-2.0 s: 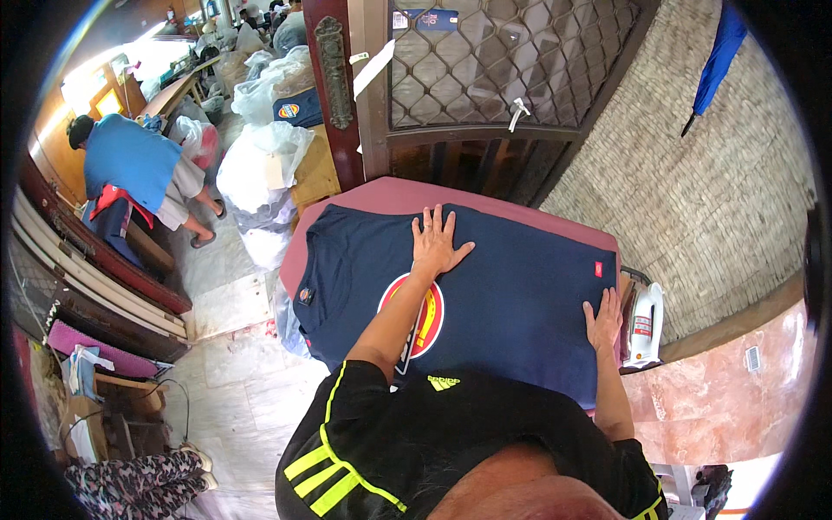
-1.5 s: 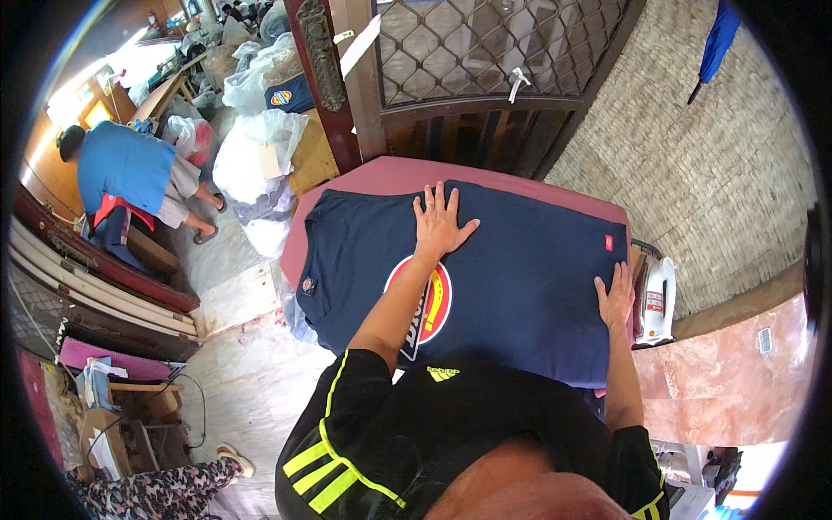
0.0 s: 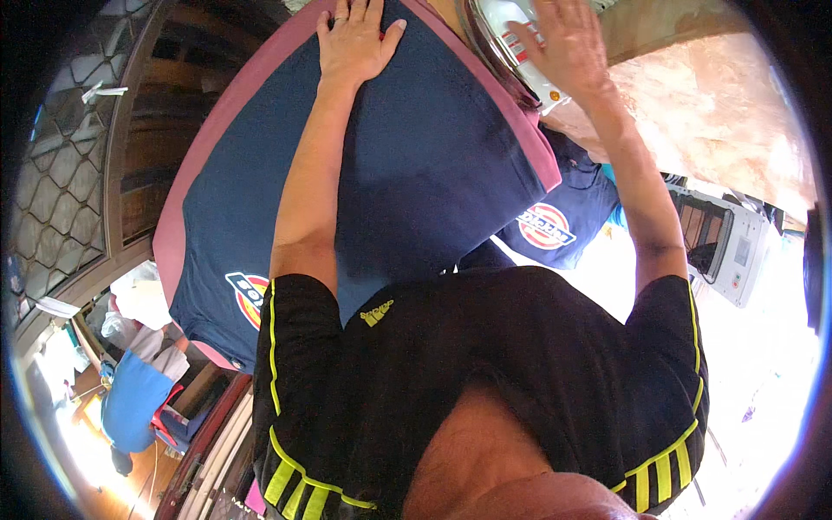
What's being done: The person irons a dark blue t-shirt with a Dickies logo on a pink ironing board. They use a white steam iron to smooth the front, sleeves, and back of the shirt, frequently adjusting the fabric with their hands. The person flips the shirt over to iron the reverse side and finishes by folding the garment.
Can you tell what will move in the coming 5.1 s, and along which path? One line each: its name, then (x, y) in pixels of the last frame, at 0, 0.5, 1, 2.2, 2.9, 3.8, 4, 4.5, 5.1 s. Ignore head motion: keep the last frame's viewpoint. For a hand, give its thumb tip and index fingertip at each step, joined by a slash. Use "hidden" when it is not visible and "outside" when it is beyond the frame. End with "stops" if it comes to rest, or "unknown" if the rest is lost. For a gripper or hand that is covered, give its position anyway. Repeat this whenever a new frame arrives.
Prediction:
white steam iron: (517, 49) (552, 82) (458, 116) (409, 60) (326, 24) (223, 150) (229, 150) (232, 217) (203, 180)
left hand: (399, 23)/outside (402, 18)/outside (380, 11)/outside (299, 47)/(291, 38) (188, 190)/(189, 188) (187, 203)/(181, 201) (193, 220)/(184, 220) (197, 240)/(181, 234) (177, 283)/(176, 284)
right hand: (518, 18)/outside (552, 33)/(560, 33) (478, 92)/(494, 77) (390, 19)/(404, 3) outside (176, 170)/(188, 138) (177, 171)/(193, 138) (201, 232)/(202, 197) (190, 175)/(186, 143)

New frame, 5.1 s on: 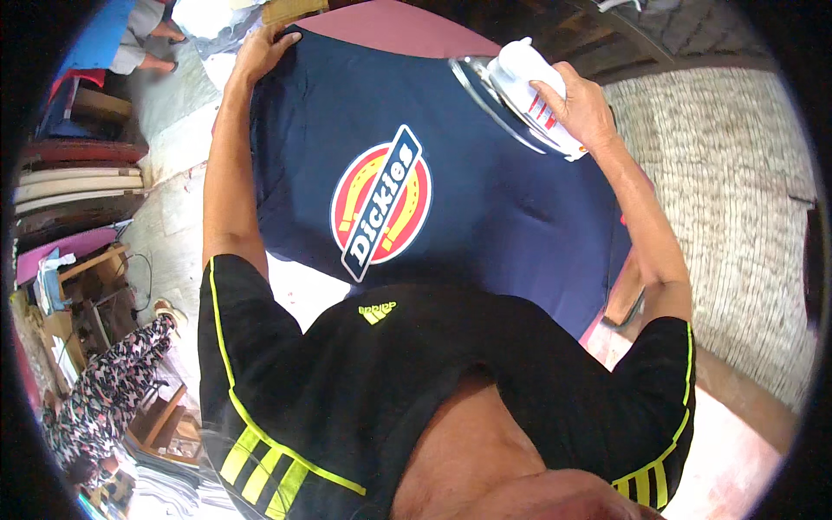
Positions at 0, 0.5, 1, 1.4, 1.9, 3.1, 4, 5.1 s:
dark blue sleeveless Dickies shirt: (435, 201) (424, 186) (421, 186) (424, 190) (428, 192) (445, 212) stops
white steam iron: (524, 99) (362, 51) (335, 57) (316, 56) (342, 71) (705, 184) (501, 203) (469, 291)
left hand: (301, 34)/(288, 30) (285, 47)/(277, 41) (258, 68)/(249, 66) (258, 73)/(252, 69) (243, 75)/(242, 71) (475, 156)/(469, 110) (445, 114)/(446, 76) (371, 142)/(354, 98)
right hand: (530, 84)/(547, 72) (344, 28)/(372, 12) (300, 27)/(330, 10) (276, 27)/(306, 7) (313, 47)/(333, 32) (723, 139)/(732, 123) (515, 180)/(535, 175) (473, 280)/(495, 274)

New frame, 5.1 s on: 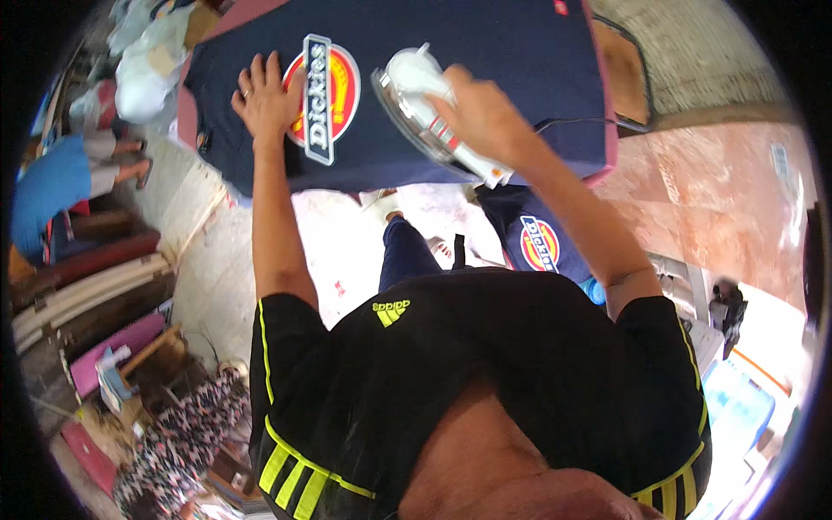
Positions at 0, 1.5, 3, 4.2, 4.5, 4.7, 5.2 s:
dark blue sleeveless Dickies shirt: (397, 84) (397, 84) (406, 98) (643, 0) outside (490, 70) (434, 153)
white steam iron: (435, 117) (609, 58) hidden (641, 79) stops
left hand: (300, 71)/(271, 53) (423, 45)/(406, 14) (428, 231)/(429, 240) unknown
right hand: (428, 99)/(452, 91) (622, 25)/(631, 29) outside unknown

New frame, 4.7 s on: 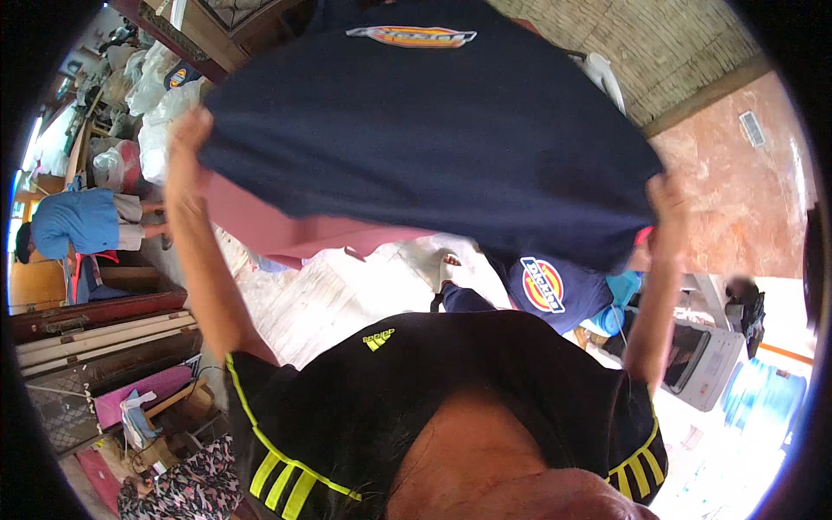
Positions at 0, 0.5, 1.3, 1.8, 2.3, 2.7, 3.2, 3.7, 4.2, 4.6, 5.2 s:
dark blue sleeveless Dickies shirt: (429, 136) (417, 210) (418, 153) (418, 142) (407, 143) (414, 154) stops
white steam iron: (601, 75) (601, 75) (601, 75) (601, 75) (601, 75) (601, 75) (601, 75) (601, 75) (601, 75) (601, 75) (590, 101)
left hand: (199, 115)/(196, 104) (276, 266)/(280, 254) (270, 185)/(268, 180) (325, 55)/(315, 41) (324, 43)/(315, 43) (349, 170)/(332, 143) (315, 183)/(284, 168) (309, 174)/(282, 159) (545, 146)/(560, 144) (551, 145)/(556, 143) (536, 157)/(549, 146)
right hand: (653, 178)/(657, 158) (571, 307)/(570, 291) (562, 149)/(565, 142) (496, 35)/(498, 19) (467, 16)/(466, 12) (346, 102)/(336, 77) (361, 124)/(343, 102) (528, 181)/(530, 141) (554, 220)/(554, 212) (557, 224)/(555, 219) (581, 85)/(598, 79)

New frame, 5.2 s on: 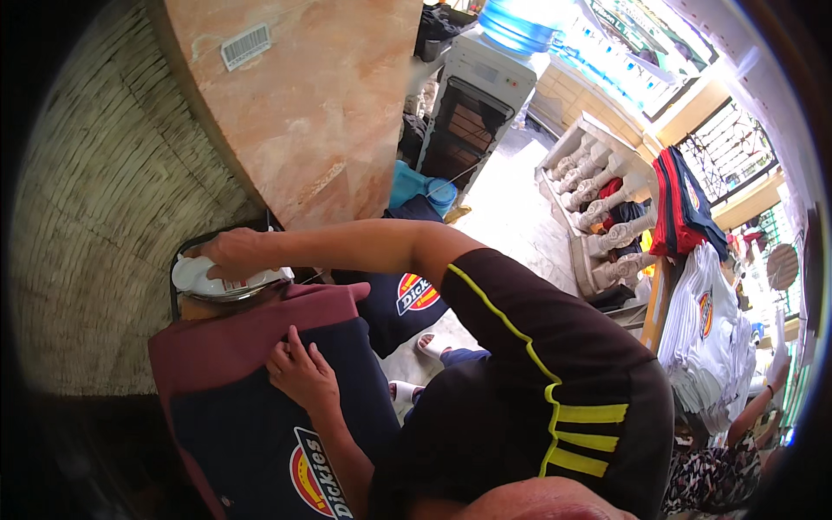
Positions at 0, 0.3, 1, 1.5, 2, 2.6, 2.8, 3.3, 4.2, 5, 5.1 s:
white steam iron: (231, 276) (238, 267) (361, 271) (408, 270) (427, 276) (437, 297) (438, 303) (438, 302) (439, 300) (445, 271) (453, 276)
left hand: (309, 344)/(294, 331) (310, 341)/(293, 327) (296, 375)/(259, 375) (287, 382)/(248, 389) (289, 387)/(252, 394) (311, 367)/(267, 371) (345, 317)/(331, 293) (691, 224)/(702, 198) (706, 274)/(704, 261) (331, 264)/(328, 251) (301, 297)/(295, 283)
right hand: (214, 285)/(201, 254) (205, 275)/(195, 246) (338, 271)/(333, 252) (395, 268)/(387, 252) (425, 281)/(418, 269) (435, 306)/(429, 294) (436, 311)/(433, 300) (448, 317)/(438, 298) (449, 311)/(443, 296) (450, 283)/(442, 271) (452, 280)/(445, 269)

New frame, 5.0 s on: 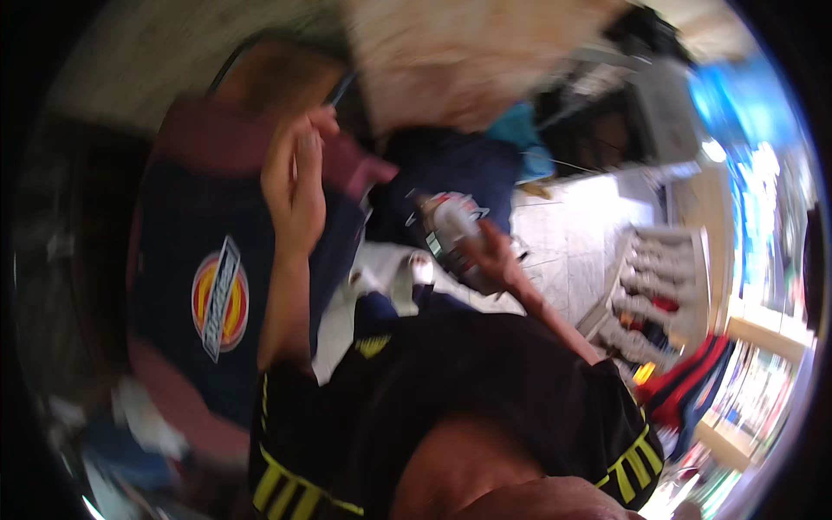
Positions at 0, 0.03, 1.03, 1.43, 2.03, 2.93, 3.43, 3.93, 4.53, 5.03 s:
dark blue sleeveless Dickies shirt: (234, 286) (234, 286) (234, 286) (234, 286) (234, 286) (234, 286) (234, 286) (234, 286) (248, 312) (247, 322)
white steam iron: (458, 237) (460, 247) (227, 205) (233, 216) (313, 234) (262, 249) (300, 299) (269, 401) (254, 424) (257, 442)
left hand: (308, 155)/(319, 141) (273, 168)/(283, 152) (181, 201)/(165, 189) (181, 198)/(167, 185) (187, 195)/(163, 187) (189, 254)/(165, 241) (219, 402)/(209, 416) (218, 415)/(216, 418) (224, 410)/(223, 403) (224, 415)/(224, 410)
right hand: (452, 251)/(456, 235) (455, 250)/(459, 235) (211, 195)/(207, 170) (220, 204)/(209, 178) (323, 224)/(327, 195) (250, 237)/(244, 209) (308, 300)/(295, 273) (277, 412)/(259, 387) (258, 434)/(249, 408) (269, 453)/(259, 432)

